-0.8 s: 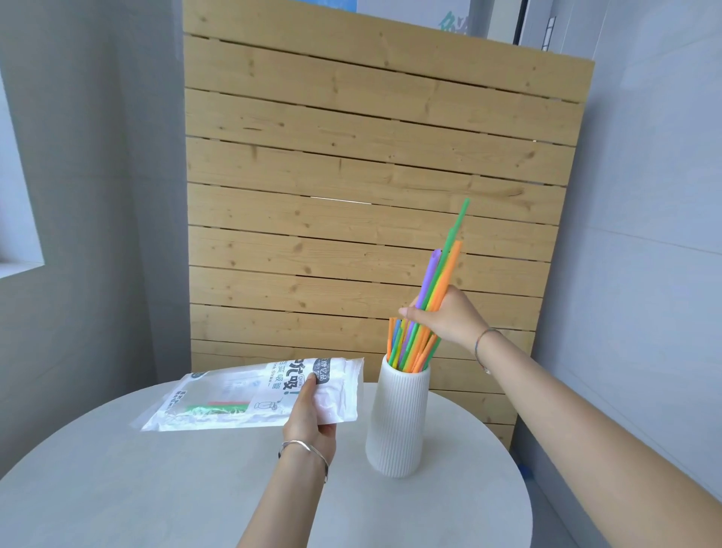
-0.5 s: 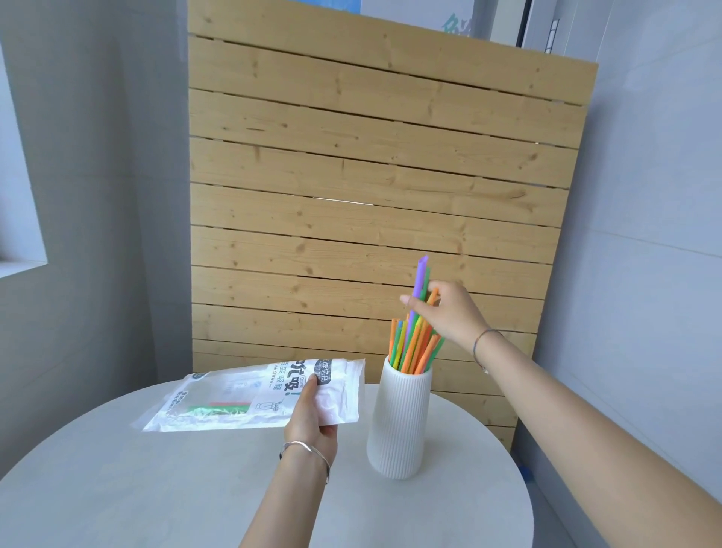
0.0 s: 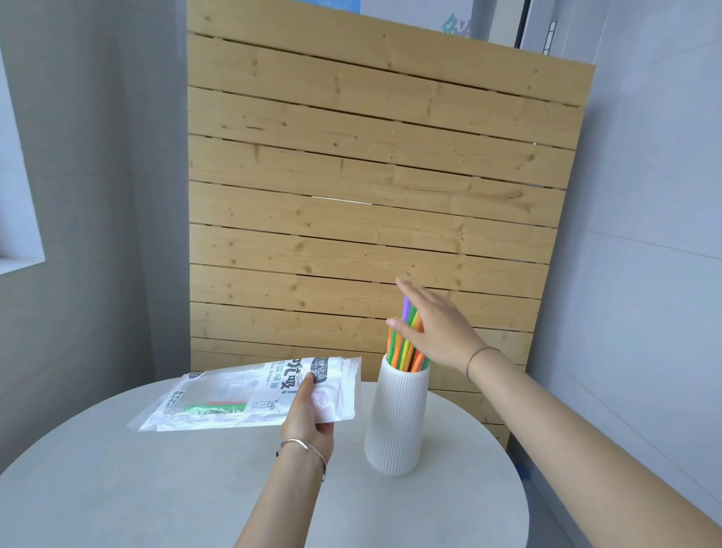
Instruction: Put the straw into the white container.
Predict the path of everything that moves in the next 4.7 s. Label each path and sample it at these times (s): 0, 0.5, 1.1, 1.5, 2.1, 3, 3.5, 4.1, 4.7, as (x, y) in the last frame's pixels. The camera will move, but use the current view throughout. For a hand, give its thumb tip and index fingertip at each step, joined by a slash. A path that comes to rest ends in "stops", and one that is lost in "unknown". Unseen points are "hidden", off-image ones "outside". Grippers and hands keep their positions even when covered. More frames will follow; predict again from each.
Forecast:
white plastic straw packaging bag: (255, 394) (251, 394) (276, 329) (280, 322) (175, 383) (250, 393) stops
bunch of purple, green and orange straws: (408, 334) (405, 349) (414, 344) stops
bunch of pink and green straws: (214, 407) (210, 409) (255, 295) (315, 400) (340, 394) (447, 301) (432, 309) (418, 323) (409, 348)
left hand: (319, 373)/(320, 374) (315, 372)/(317, 373) (327, 361)/(316, 363) (320, 360)/(313, 358) (257, 368)/(250, 381) (307, 373)/(306, 382) stops
right hand: (388, 318)/(396, 276) (384, 333)/(391, 291) (348, 402)/(318, 404) (330, 417)/(305, 420) (362, 383)/(365, 383) (435, 278)/(432, 304) (411, 297)/(417, 312) (409, 291)/(409, 296) (393, 358)/(395, 309)

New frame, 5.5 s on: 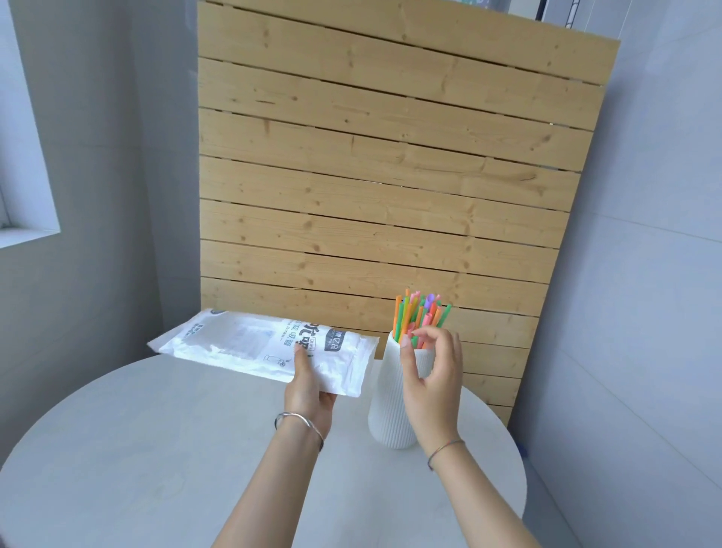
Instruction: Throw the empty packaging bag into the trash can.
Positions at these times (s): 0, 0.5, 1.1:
white plastic straw packaging bag: (269, 349) (370, 348) (475, 347)
left hand: (306, 340)/(327, 347) (378, 376)/(389, 376) (435, 365)/(438, 381)
right hand: (403, 338)/(408, 337) (399, 348)/(386, 346) (517, 389)/(507, 401)

